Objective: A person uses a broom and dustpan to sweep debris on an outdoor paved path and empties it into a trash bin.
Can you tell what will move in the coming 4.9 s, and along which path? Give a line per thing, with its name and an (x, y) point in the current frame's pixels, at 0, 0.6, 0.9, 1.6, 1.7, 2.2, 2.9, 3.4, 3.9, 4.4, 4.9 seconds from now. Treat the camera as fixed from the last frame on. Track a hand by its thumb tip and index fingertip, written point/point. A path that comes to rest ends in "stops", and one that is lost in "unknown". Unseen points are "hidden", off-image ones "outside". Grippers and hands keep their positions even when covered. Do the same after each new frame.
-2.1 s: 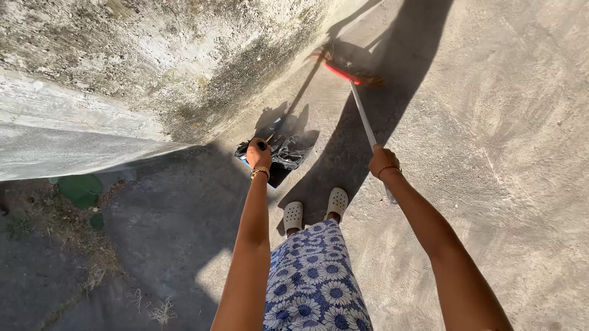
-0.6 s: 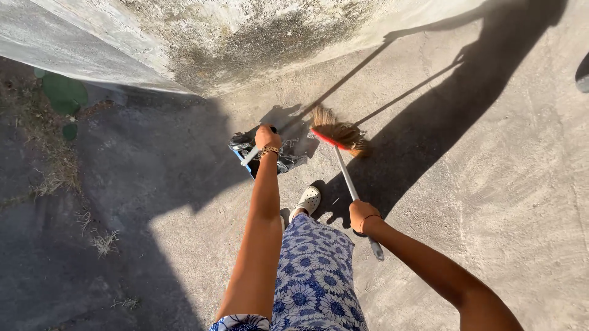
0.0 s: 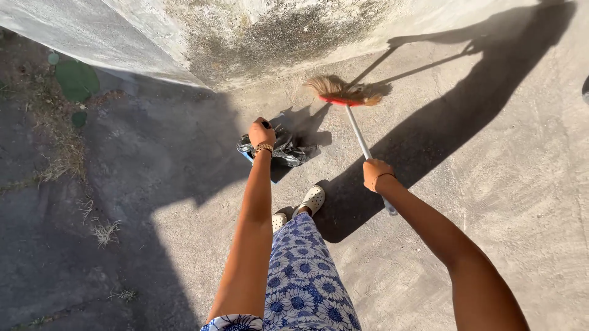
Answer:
broom with red head and white handle: (351, 114) (340, 110) (322, 160) (304, 181) (311, 174) (301, 166) (274, 177) (104, 181) outside outside outside
blue long-handled dustpan: (269, 148) (269, 145) (272, 149) (249, 162) (250, 162) (250, 167) (231, 181) (179, 193) (69, 221) outside outside
crumpled black plastic bag: (285, 152) (285, 152) (289, 155) (266, 168) (268, 166) (259, 168) (235, 179) (176, 192) (63, 219) outside outside
left hand: (269, 129)/(269, 127) (274, 142)/(270, 137) (279, 148)/(277, 141) (258, 156)/(258, 151) (257, 160)/(257, 155) (233, 163)/(236, 160) (208, 189)/(207, 187) (167, 223)/(158, 228) (70, 240)/(61, 248) outside outside
right hand: (371, 177)/(373, 170) (357, 170)/(359, 163) (375, 212)/(367, 200) (364, 244)/(358, 223) (372, 247)/(366, 226) (357, 234)/(352, 212) (343, 243)/(339, 221) (231, 220)/(223, 203) (67, 210)/(58, 194) outside outside

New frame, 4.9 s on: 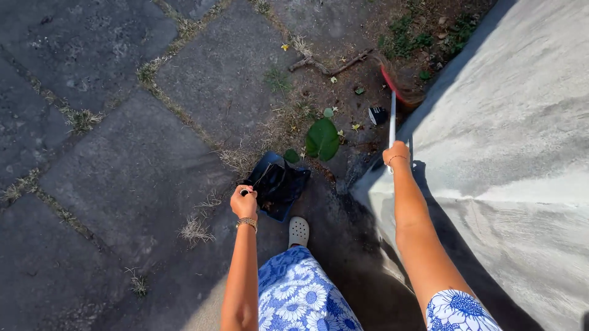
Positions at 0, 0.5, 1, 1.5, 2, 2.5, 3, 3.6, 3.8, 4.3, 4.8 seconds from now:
broom with red head and white handle: (394, 103) (354, 140) (358, 149) (364, 143) (315, 190) (349, 169) (309, 186) (267, 188) (251, 202) (305, 168) (277, 191)
blue long-handled dustpan: (274, 187) (275, 177) (282, 181) (275, 181) (266, 191) (267, 197) (265, 190) (258, 198) (258, 205) (253, 200) (252, 198)
crumpled black plastic bag: (278, 188) (290, 181) (292, 184) (290, 186) (285, 196) (280, 205) (276, 200) (247, 193) (266, 212) stops
large green leaf: (322, 139) (322, 139) (321, 148) (318, 144) (305, 159) (287, 177) (280, 177) (271, 183) (269, 184) (272, 177) (252, 180)
black paper cup with white print: (377, 115) (345, 135) (329, 183) (329, 183) (329, 183) (329, 183) (313, 189) (290, 198) (288, 194) (308, 183) (332, 195)
left hand: (254, 192)/(252, 189) (281, 170)/(275, 168) (282, 178)/(277, 176) (283, 177)/(278, 175) (280, 183)/(273, 178) (267, 194)/(267, 190) (264, 200)/(267, 196) (264, 212)/(266, 206) (256, 210)/(255, 205) (262, 194)/(262, 189) (259, 207)/(260, 200)
right hand: (389, 149)/(392, 145) (378, 198)/(380, 186) (416, 231)/(416, 216) (377, 197)/(381, 190) (377, 254)/(367, 232) (396, 241)/(394, 221) (351, 276)/(352, 261) (297, 256)/(298, 241) (290, 273)/(290, 257) (338, 240)/(339, 226) (341, 269)/(335, 255)

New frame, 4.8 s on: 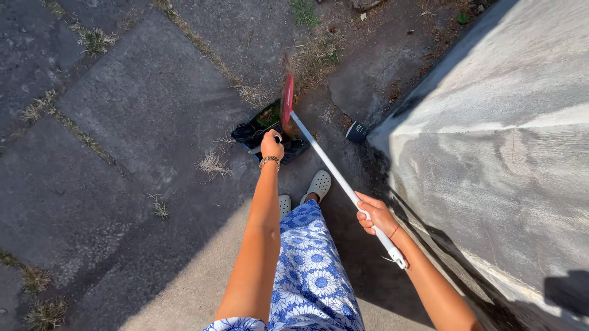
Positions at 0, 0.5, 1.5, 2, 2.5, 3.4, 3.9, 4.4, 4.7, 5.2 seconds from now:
broom with red head and white handle: (300, 125) (360, 128) (321, 117) (286, 133) (315, 124) (299, 154) (309, 137) (284, 164) (289, 164) (312, 88)
blue long-handled dustpan: (270, 134) (271, 136) (264, 142) (245, 149) (252, 154) (254, 157) (248, 158) (240, 157) (243, 158) (243, 93)
crumpled black plastic bag: (285, 145) (283, 148) (269, 153) (260, 159) (262, 164) (270, 164) (263, 167) (254, 169) (251, 164) (251, 103)
large green leaf: (271, 116) (281, 114) (282, 127) (254, 128) (259, 133) (267, 143) (260, 142) (242, 141) (237, 138) (238, 68)
black paper cup with white print: (357, 132) (351, 137) (298, 150) (281, 142) (268, 135) (250, 144) (246, 147) (227, 149) (226, 149) (225, 85)
left hand: (277, 144)/(278, 137) (271, 134)/(274, 131) (250, 144)/(252, 140) (249, 151)/(250, 148) (240, 149)/(242, 145) (265, 155)/(260, 151) (250, 151)/(246, 151) (244, 151)/(240, 157) (228, 156)/(229, 166) (226, 106)/(229, 116)
right hand: (359, 204)/(353, 192) (370, 184)/(372, 175) (361, 201)/(358, 189) (339, 207)/(334, 196) (348, 181)/(348, 171) (353, 211)/(346, 192) (385, 189)/(371, 172) (350, 209)/(342, 196) (372, 214)/(356, 193) (419, 187)/(407, 155)

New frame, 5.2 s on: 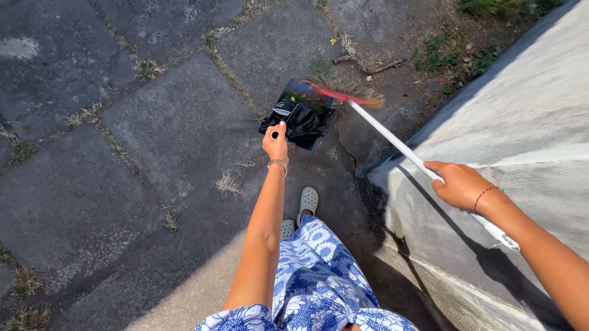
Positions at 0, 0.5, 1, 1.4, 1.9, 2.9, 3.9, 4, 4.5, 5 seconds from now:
broom with red head and white handle: (362, 112) (347, 34) outside outside outside outside outside outside outside outside
blue long-handled dustpan: (297, 115) (312, 58) (299, 15) outside outside outside outside outside outside outside
crumpled black plastic bag: (302, 123) (320, 66) (303, 16) outside outside outside outside outside outside outside
black paper cup with white print: (283, 108) (300, 43) hidden hidden hidden hidden hidden hidden hidden hidden
left hand: (282, 122)/(282, 131) (311, 50)/(309, 62) outside outside outside outside outside outside outside outside
right hand: (438, 184)/(427, 165) (372, 47)/(357, 55) outside outside outside outside outside outside outside outside

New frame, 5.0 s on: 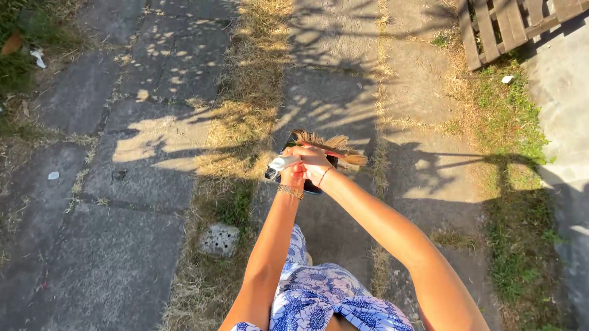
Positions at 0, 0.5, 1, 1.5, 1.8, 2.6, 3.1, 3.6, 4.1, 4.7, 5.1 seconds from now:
broom with red head and white handle: (318, 153) (336, 1) outside outside outside outside outside outside outside outside outside
blue long-handled dustpan: (300, 165) (324, 36) outside outside outside outside outside outside outside outside outside
crumpled black plastic bag: (305, 177) (327, 45) outside outside outside outside outside outside outside outside outside
left hand: (295, 151)/(293, 153) (322, 19)/(318, 20) outside outside outside outside outside outside outside outside outside
right hand: (291, 150)/(289, 154) outside outside outside outside outside outside outside outside outside outside

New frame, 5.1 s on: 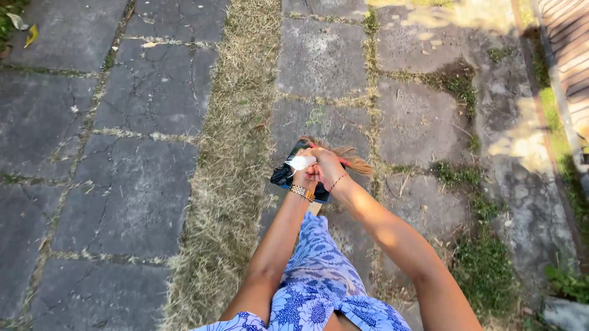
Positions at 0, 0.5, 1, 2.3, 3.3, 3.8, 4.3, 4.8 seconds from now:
broom with red head and white handle: (327, 159) (342, 7) outside outside outside outside outside outside
blue long-handled dustpan: (303, 175) (320, 41) outside outside outside outside outside outside
crumpled black plastic bag: (283, 176) (303, 43) outside outside outside outside outside outside
left hand: (308, 150)/(306, 154) (327, 19)/(322, 23) outside outside outside outside outside outside
right hand: (312, 149)/(307, 154) outside/(326, 6) outside outside outside outside outside outside

